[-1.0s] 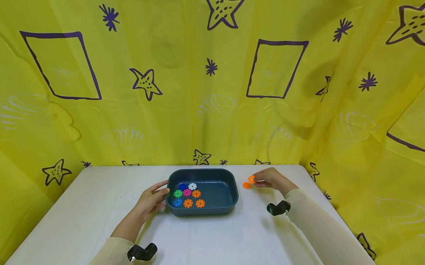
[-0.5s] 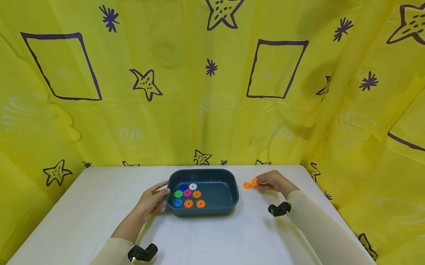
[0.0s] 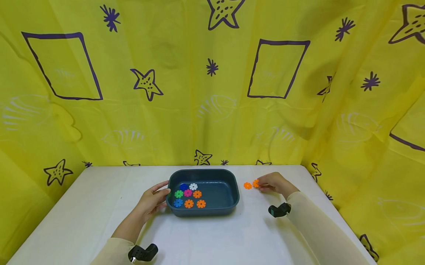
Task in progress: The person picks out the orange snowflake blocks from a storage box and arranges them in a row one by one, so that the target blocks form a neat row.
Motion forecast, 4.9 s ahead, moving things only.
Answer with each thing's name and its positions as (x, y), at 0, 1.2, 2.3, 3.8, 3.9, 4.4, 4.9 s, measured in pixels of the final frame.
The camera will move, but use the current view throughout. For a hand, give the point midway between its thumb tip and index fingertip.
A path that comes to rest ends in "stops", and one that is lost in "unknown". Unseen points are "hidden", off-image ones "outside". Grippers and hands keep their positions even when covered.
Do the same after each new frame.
right hand: (263, 183) (264, 185) (240, 177) (209, 199) (208, 200) stops

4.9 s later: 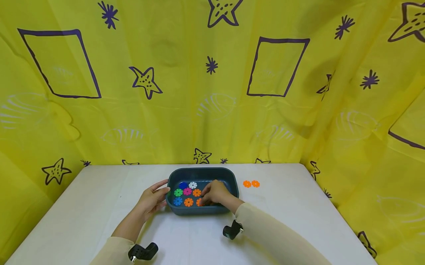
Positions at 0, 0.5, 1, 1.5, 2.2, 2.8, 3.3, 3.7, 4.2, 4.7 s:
orange snowflake block: (200, 202) (200, 202) (201, 202) (200, 202) (201, 201) (203, 200) (205, 200) (207, 199) (210, 198) (212, 195)
right hand: (205, 200) (205, 202) (206, 203) (204, 203) (205, 203) (208, 201) (209, 199) (210, 198) (213, 197) (216, 194)

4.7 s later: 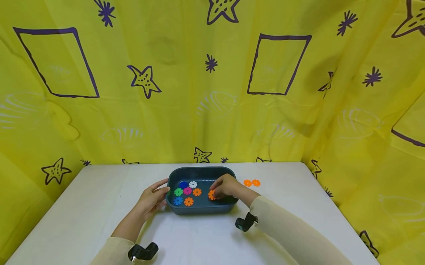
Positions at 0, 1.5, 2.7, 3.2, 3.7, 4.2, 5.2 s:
orange snowflake block: (212, 194) (224, 181) (233, 177) (237, 176) (244, 175) (252, 176) (262, 179)
right hand: (216, 194) (229, 181) (240, 176) (243, 175) (248, 174) (258, 175) (268, 178)

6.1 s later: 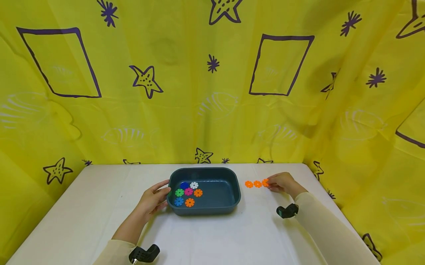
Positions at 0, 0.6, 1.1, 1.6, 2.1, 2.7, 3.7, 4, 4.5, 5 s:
right hand: (273, 182) (274, 183) (275, 182) (261, 177) (245, 173) (227, 174) (208, 181) (207, 185) (203, 188) (203, 190)

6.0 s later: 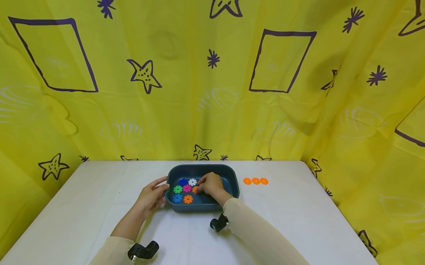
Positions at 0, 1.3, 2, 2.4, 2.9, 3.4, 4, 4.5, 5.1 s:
orange snowflake block: (196, 190) (197, 189) (197, 189) (198, 189) (199, 188) (199, 187) (204, 187) (208, 186) (211, 185)
right hand: (201, 190) (201, 190) (202, 188) (203, 187) (204, 187) (205, 186) (210, 186) (214, 185) (216, 184)

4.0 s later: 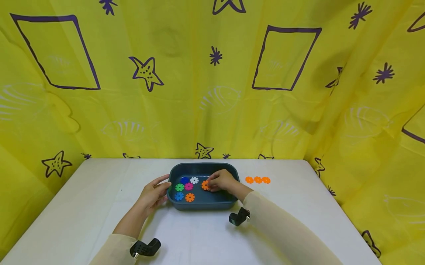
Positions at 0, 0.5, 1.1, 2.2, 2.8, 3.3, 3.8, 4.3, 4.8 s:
orange snowflake block: (206, 185) (209, 185) (213, 183) (223, 181) (232, 178) (239, 177) (248, 179) (256, 179) (261, 180)
right hand: (212, 184) (216, 183) (218, 182) (230, 180) (239, 177) (245, 175) (254, 177) (262, 178) (265, 180)

